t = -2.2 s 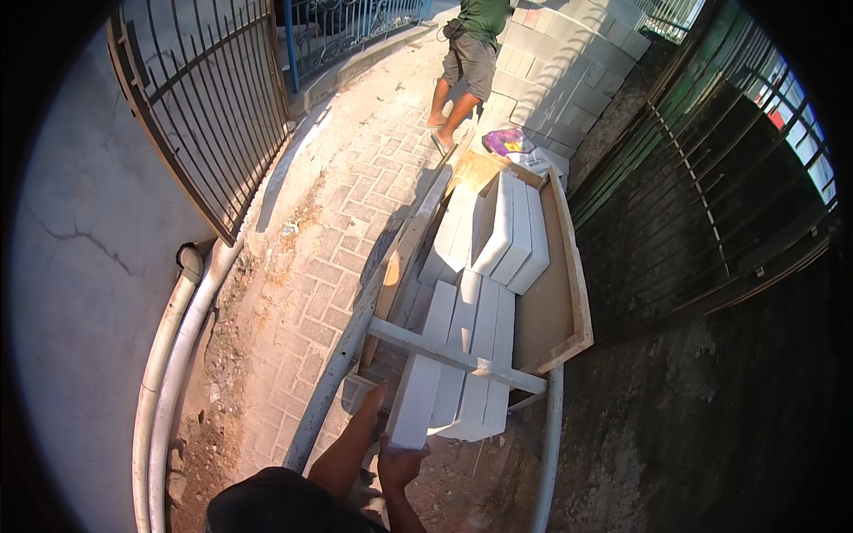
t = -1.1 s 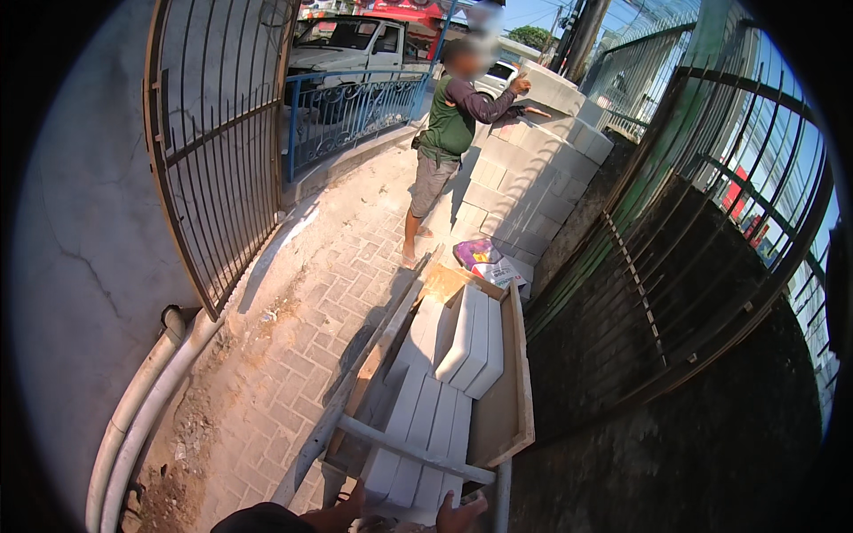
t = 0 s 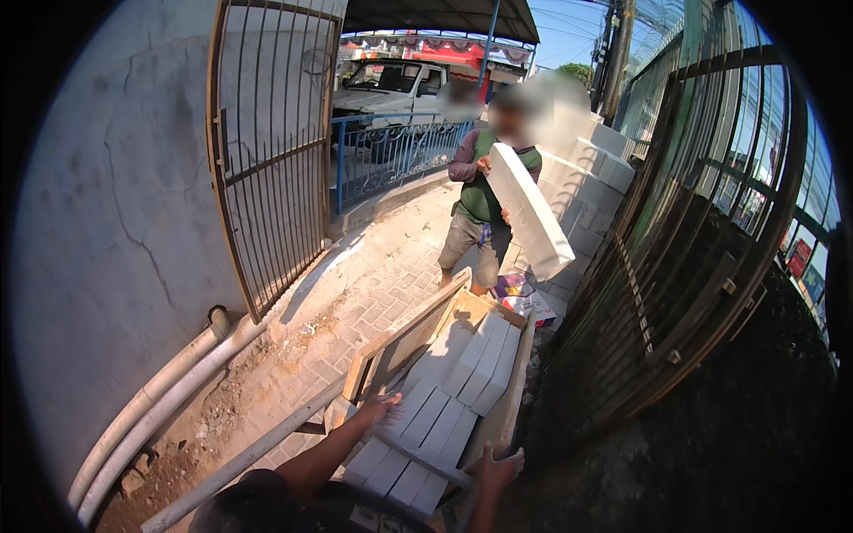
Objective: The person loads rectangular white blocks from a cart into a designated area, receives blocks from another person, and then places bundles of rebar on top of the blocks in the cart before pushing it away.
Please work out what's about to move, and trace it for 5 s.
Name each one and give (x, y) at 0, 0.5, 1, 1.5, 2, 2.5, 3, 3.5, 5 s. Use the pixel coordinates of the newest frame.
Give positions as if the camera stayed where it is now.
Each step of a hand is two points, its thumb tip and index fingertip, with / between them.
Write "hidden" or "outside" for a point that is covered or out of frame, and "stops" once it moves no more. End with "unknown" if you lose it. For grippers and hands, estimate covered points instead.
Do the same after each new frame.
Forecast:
white rectangular block: (528, 211) (528, 211) (493, 275) (450, 385) outside outside (307, 492) (307, 474) (372, 442)
left hand: (398, 397)/(402, 406) (389, 355)/(400, 367) (469, 303)/(457, 314) (439, 366)/(473, 385) (377, 519)/(414, 531) (312, 503)/(345, 518) (319, 471)/(339, 485) (318, 475)/(332, 487) (313, 466)/(329, 473)
right hand: (488, 446)/(523, 450) (475, 337)/(528, 331) (496, 351)/(530, 360) (447, 510)/(512, 522) outside outside (256, 532)/outside (248, 514)/(281, 528) (301, 499)/(336, 504)

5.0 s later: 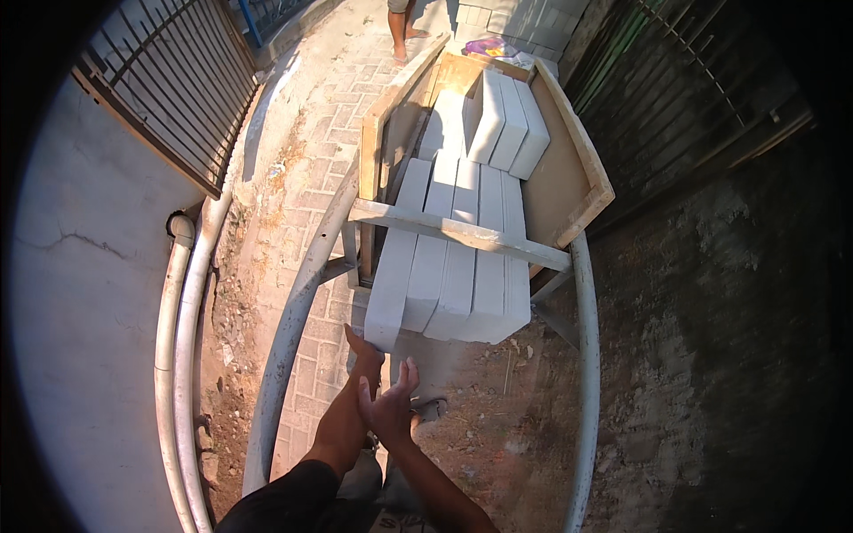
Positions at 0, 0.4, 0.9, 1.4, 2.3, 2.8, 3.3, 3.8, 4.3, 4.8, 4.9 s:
white rectangular block: (397, 256) (394, 237) (403, 224) (406, 192) stops
white rectangular block: hidden hidden hidden outside (478, 24) (479, 92) (480, 88) (467, 90) stops
left hand: (346, 322)/(366, 319) (343, 310)/(361, 312) (391, 270)/(362, 291) (446, 205)/(417, 182) (457, 61)/(481, 84) (466, 161)/(487, 181) (463, 93)/(439, 103) (481, 115)/(458, 127) (386, 133)/(365, 132) (361, 120)/(358, 121) (359, 121)/(356, 123)
right hand: (363, 381)/(406, 361) (416, 409)/(448, 391) (551, 392)/(581, 385) (563, 262)/(591, 264) (506, 110)/(559, 100) (506, 169)/(554, 157) (465, 181)/(512, 184) (450, 159)/(493, 158) (445, 138)/(481, 144) (448, 136)/(462, 114) (448, 136)/(459, 114)

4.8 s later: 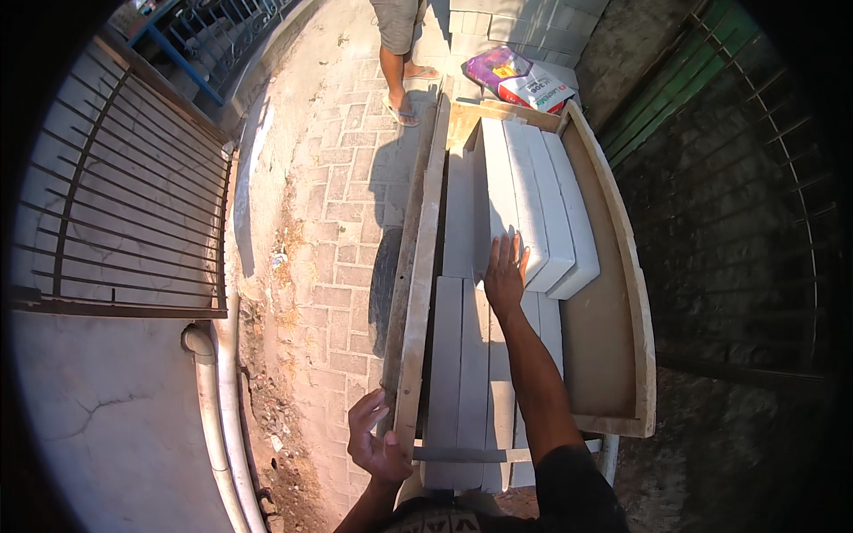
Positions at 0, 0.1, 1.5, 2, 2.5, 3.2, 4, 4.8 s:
white rectangular block: (507, 200) (505, 197) (524, 209) stops
white rectangular block: hidden hidden outside (520, 64) (607, 240) (511, 362) (490, 317) (506, 192)
left hand: (394, 431)/(385, 405) (391, 431)/(384, 407) (382, 372)/(382, 384) (387, 379)/(387, 384) (532, 219)/(549, 214) (473, 332)/(489, 333) (441, 373)/(380, 325) (428, 371)/(393, 331)
right hand: (483, 266)/(499, 237) (482, 262)/(495, 231) (548, 375)/(598, 348) (518, 249)/(595, 240) (612, 440)/(667, 425) (515, 454)/(565, 442) (462, 398)/(520, 385) (464, 230)/(518, 248)

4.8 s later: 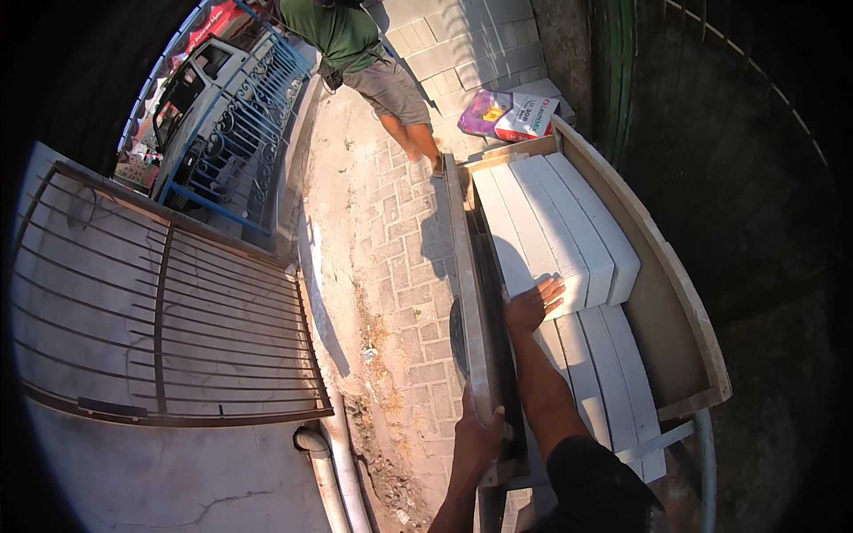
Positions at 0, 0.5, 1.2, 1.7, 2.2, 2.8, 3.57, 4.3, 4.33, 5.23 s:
white rectangular block: (526, 233) (525, 252) stops
small broken block piece: hidden (523, 326) (523, 326) (522, 325) (540, 347) hidden hidden hidden hidden hidden
white rectangular block: hidden hidden hidden hidden (485, 113) (485, 113) (541, 106) (702, 508) (697, 517) outside
left hand: (500, 410)/(465, 387) (494, 402)/(463, 378) (466, 367)/(444, 358) (495, 405)/(472, 383) (502, 405)/(472, 384) (503, 397)/(471, 377) (546, 343)/(490, 317) (659, 469)/(672, 453) (660, 481)/(671, 463) outside
right hand: (506, 282)/(555, 277) (528, 352)/(547, 329) (584, 446)/(595, 434) (515, 336)/(544, 328) (560, 363)/(565, 350) (647, 298)/(680, 274) (601, 237)/(662, 227) unknown

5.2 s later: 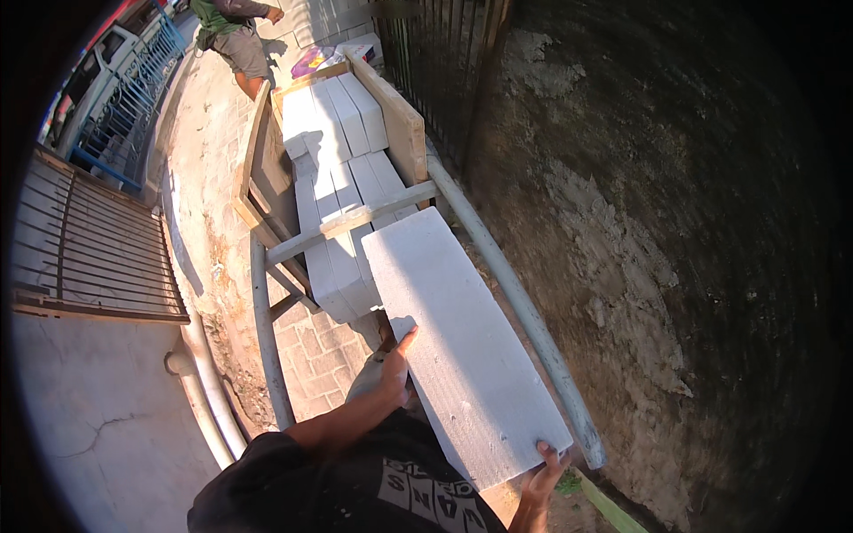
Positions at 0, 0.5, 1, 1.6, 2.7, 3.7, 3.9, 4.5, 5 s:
white rectangular block: (460, 346) (418, 272) (389, 202) (380, 202) (376, 213) (395, 192) stops
white rectangular block: hidden hidden hidden hidden (244, 30) (244, 30) (237, 39) (258, 44) (322, 148)
left hand: (414, 331)/(427, 337) (386, 300)/(394, 306) (354, 267)/(344, 256) (289, 291)/(252, 274) (327, 287)/(298, 270) (307, 157)/(315, 165) (283, 171)/(290, 174) (270, 74)/(302, 81) (337, 156)/(375, 141)
right hand: (540, 445)/(554, 423) (485, 342)/(480, 334) (458, 256)/(440, 246) (460, 246)/(441, 240) (462, 247)/(438, 243) (295, 141)/(340, 110) (255, 111)/(301, 76) (299, 73)/(333, 45) (434, 297)/(483, 223)

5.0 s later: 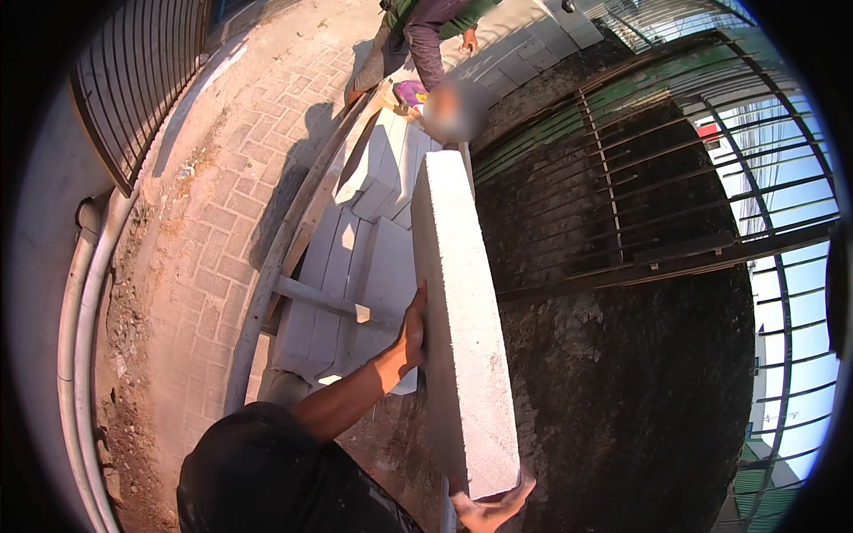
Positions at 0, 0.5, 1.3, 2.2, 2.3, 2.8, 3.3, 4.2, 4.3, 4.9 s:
white rectangular block: (460, 320) (375, 500) (305, 432) (322, 337) (324, 325) (329, 293) (336, 296) stops
left hand: (425, 283)/(452, 289) (380, 428)/(406, 432) (258, 442)/(281, 440) (250, 348)/(256, 348) (253, 336)/(256, 340) (251, 321)/(250, 329) (257, 360)/(261, 369) (247, 350)/(241, 339) (253, 346)/(249, 338) (258, 301)/(230, 291)
right hand: (458, 483)/(513, 462) outside (283, 500)/(281, 483) (312, 393)/(361, 375) (312, 381)/(362, 363) (330, 364)/(363, 344) (290, 420)/(288, 406) (408, 352)/(422, 348) (407, 350)/(421, 345) (427, 359)/(443, 356)

